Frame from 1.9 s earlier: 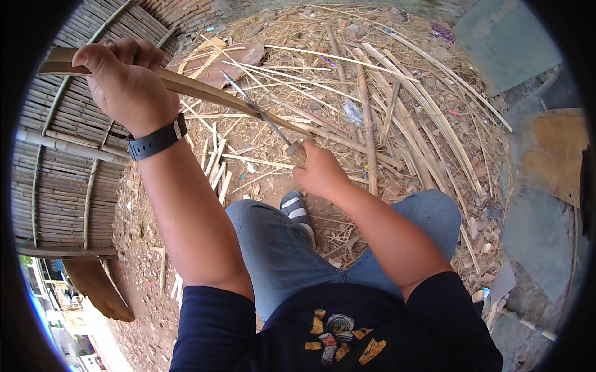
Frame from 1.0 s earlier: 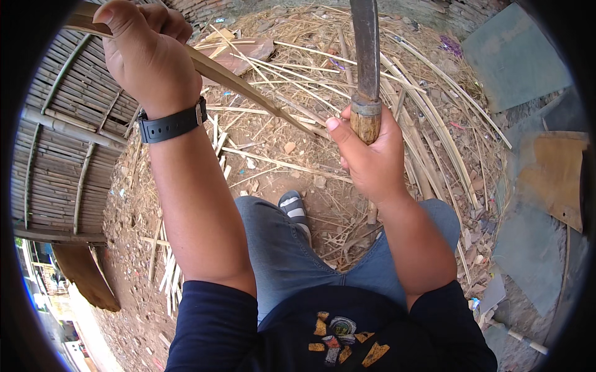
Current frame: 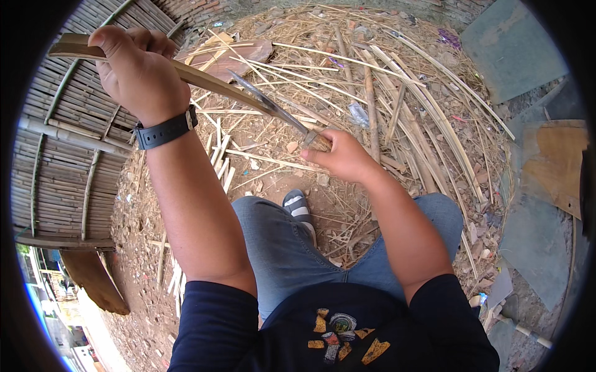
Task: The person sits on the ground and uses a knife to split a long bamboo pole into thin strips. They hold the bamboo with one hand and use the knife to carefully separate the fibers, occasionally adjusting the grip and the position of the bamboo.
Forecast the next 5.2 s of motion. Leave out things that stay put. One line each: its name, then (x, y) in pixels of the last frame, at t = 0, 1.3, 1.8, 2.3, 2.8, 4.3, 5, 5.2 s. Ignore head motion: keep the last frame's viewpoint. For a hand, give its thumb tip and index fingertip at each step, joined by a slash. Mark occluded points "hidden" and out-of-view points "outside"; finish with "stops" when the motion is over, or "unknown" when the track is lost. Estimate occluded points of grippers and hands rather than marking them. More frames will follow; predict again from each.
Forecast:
long split bamboo slat: (202, 80) (200, 84) (179, 92) (187, 77) (179, 86) (192, 95) (197, 93) (192, 101)
large knife with wooden handle: (282, 113) (331, 70) (273, 125) (282, 116) (365, 46) (284, 91) (280, 101) (247, 107)
left hand: (93, 38)/(134, 42) (86, 46)/(130, 41) (86, 66)/(123, 60) (83, 67)/(141, 36) (73, 84)/(129, 49) (65, 115)/(116, 64) (67, 96)/(119, 58) (63, 112)/(110, 72)
right hand: (303, 155)/(315, 144) (315, 129)/(327, 118) (295, 172)/(305, 151) (302, 153)/(318, 150) (319, 128)/(334, 116) (297, 153)/(305, 135) (283, 163)/(293, 155) (265, 169)/(274, 157)

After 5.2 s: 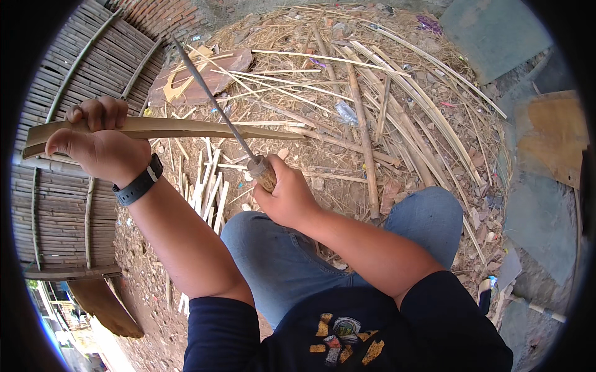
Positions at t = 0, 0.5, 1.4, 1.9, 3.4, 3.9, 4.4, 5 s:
long split bamboo slat: (170, 127) (161, 140) (161, 135) (166, 127) (191, 102) (180, 112) (172, 125) (175, 135)
large knife with wooden handle: (229, 123) (210, 145) (205, 147) (236, 137) (262, 126) (284, 137) (277, 142) (299, 154)
left hand: (45, 160)/(85, 110) (46, 181)/(82, 129) (44, 170)/(83, 122) (44, 155)/(87, 109) (49, 100)/(108, 66) (41, 127)/(94, 84) (38, 168)/(83, 110) (38, 179)/(76, 128)
right hand: (255, 184)/(263, 170) (257, 199)/(262, 178) (256, 197)/(260, 179) (265, 187)/(273, 168) (283, 177)/(290, 165) (296, 183)/(303, 171) (292, 187)/(299, 176) (304, 191)/(311, 181)

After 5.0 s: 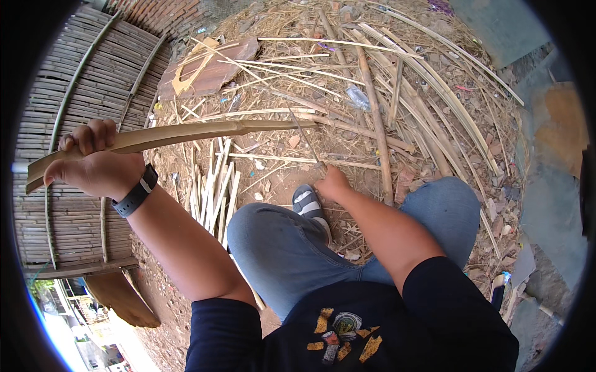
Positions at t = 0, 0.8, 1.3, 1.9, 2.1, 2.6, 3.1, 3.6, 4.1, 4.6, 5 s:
long split bamboo slat: (170, 135) (173, 151) (173, 153) (167, 145) (172, 146) (176, 151) (176, 152) (176, 152) (187, 170) stops
large knife with wooden handle: (307, 142) (254, 132) (263, 131) (224, 135) (292, 134) (285, 142) (292, 141) (265, 138) (288, 144) (249, 152) (293, 147)
left hand: (42, 194)/(73, 141) (50, 223)/(66, 179) (49, 225)/(66, 185) (45, 204)/(67, 161) (47, 209)/(68, 166) (53, 204)/(70, 176) (51, 203)/(69, 176) (51, 202)/(70, 175) (52, 234)/(70, 211) (56, 212)/(74, 194) (59, 213)/(76, 196)
right hand: (314, 180)/(321, 169) (284, 178)/(286, 160) (286, 178)/(293, 168) (271, 184)/(275, 168) (303, 176)/(309, 168) (296, 184)/(303, 174) (302, 179)/(308, 170) (285, 182)/(291, 172) (301, 185)/(307, 174) (280, 190)/(286, 179) (301, 185)/(308, 176)

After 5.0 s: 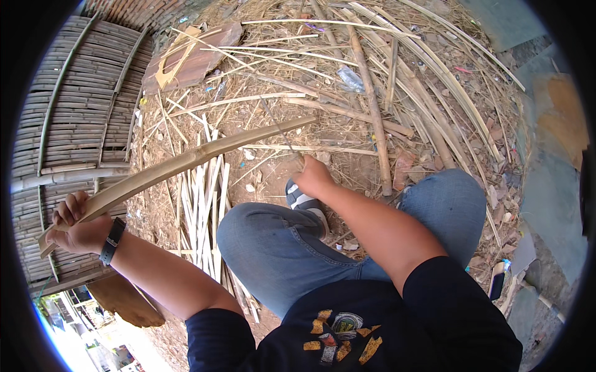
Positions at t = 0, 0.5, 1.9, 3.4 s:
long split bamboo slat: (171, 166) (161, 165) (169, 183) (170, 175)
large knife with wooden handle: (284, 136) (265, 136) (260, 134) (234, 131)
left hand: (47, 239)/(61, 218) (41, 233)/(54, 212) (65, 284)/(68, 258) (58, 281)/(62, 253)
right hand: (295, 176)/(301, 166) (286, 174)/(291, 163) (284, 175)/(283, 170) (275, 178)/(274, 171)

